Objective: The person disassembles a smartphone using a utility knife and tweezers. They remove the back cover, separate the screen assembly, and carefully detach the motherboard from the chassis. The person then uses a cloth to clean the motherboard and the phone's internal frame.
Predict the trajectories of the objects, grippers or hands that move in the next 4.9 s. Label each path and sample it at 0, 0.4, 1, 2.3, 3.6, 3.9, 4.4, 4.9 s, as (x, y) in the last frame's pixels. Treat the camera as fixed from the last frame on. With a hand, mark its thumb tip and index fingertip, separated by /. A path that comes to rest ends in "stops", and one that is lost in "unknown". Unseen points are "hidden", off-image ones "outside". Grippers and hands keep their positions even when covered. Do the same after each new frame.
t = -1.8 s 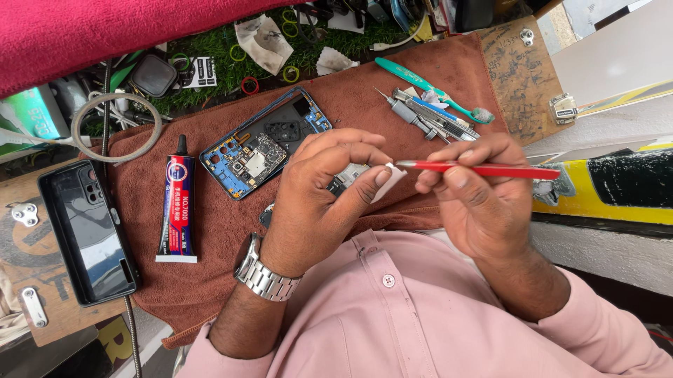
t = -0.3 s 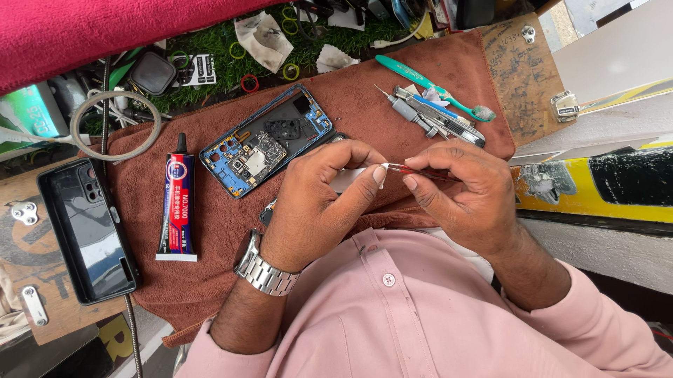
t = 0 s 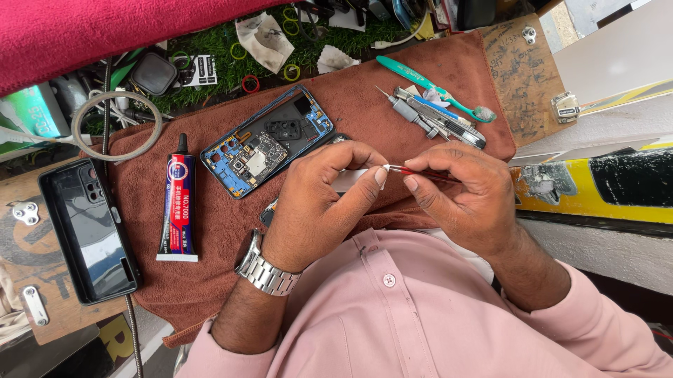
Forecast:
red tweezers: (433, 174) (426, 171) hidden (403, 171) stops
small white cleaning cloth: (355, 177) (387, 176) (401, 157) (383, 150) (364, 180) (355, 178) stops
right hand: (408, 180)/(411, 166) (412, 173)/(414, 162) (409, 175)/(413, 162) (408, 178)/(405, 169) (406, 185)/(402, 169) (399, 187)/(396, 173) (406, 183)/(395, 174) (399, 182)/(401, 169)

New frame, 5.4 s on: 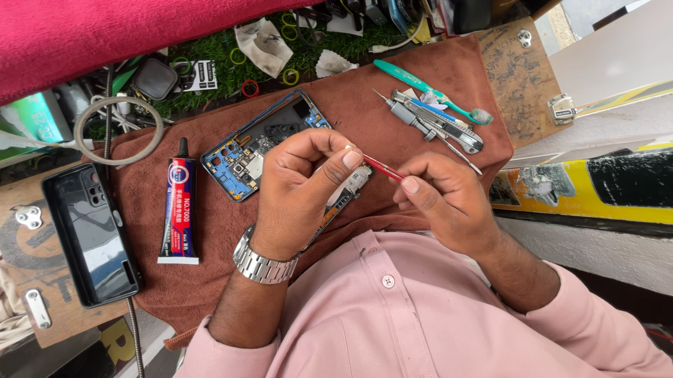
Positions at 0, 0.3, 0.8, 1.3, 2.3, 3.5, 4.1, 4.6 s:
red tweezers: (391, 173) (382, 171) (364, 145) (384, 193) (437, 151) (418, 182) (419, 172) (416, 178)
small white cleaning cloth: (342, 178) (344, 157) (357, 132) (354, 175) (407, 169) (379, 167) (378, 163) (374, 162)
left hand: (359, 156)/(358, 156) (366, 150)/(364, 148) (369, 150)/(367, 148) (346, 147)/(354, 150) (394, 209)/(389, 207) (343, 206)/(329, 142) stops
right hand: (405, 184)/(397, 184) (383, 186)/(384, 192) (371, 171)/(378, 174) (368, 231)/(398, 140) (404, 134)/(392, 135) (391, 169)/(388, 168) stops

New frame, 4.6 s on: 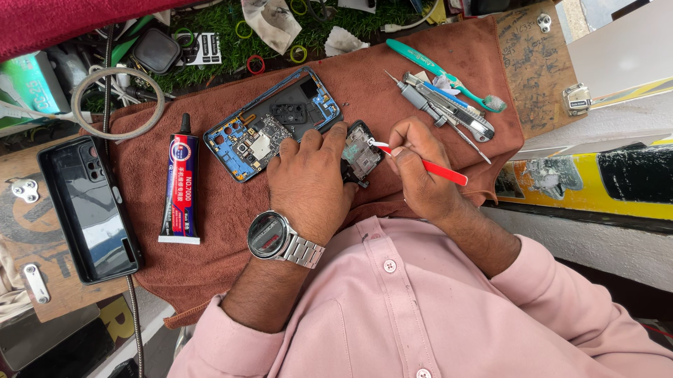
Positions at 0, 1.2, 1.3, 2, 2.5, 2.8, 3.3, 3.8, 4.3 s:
red tweezers: (426, 165) (453, 147) (453, 145) (448, 143) (449, 145) (447, 145) (446, 146) (451, 143) (431, 162)
small white cleaning cloth: (383, 146) (408, 120) (423, 154) (421, 150) (409, 120) (403, 119) (405, 120) (421, 153) (402, 160)
phone screen assembly with chassis: (342, 164) (393, 177) (474, 274) (426, 250) (397, 236) (331, 223) (346, 222) (344, 193) (331, 161)
left hand: (350, 193)/(340, 124) (396, 208)/(369, 126) (451, 274)/(439, 165) (460, 225)/(447, 130) (407, 178)/(387, 102) (356, 186)/(383, 118) (357, 200)/(408, 134) (376, 216)/(359, 114) (348, 182)/(325, 102)
right hand: (398, 150)/(393, 151) (432, 126)/(428, 127) (431, 126)/(429, 123) (427, 124)/(424, 123) (426, 127)/(423, 124) (422, 128)/(417, 124) (423, 129)/(416, 125) (427, 128)/(423, 124) (406, 148)/(403, 146)

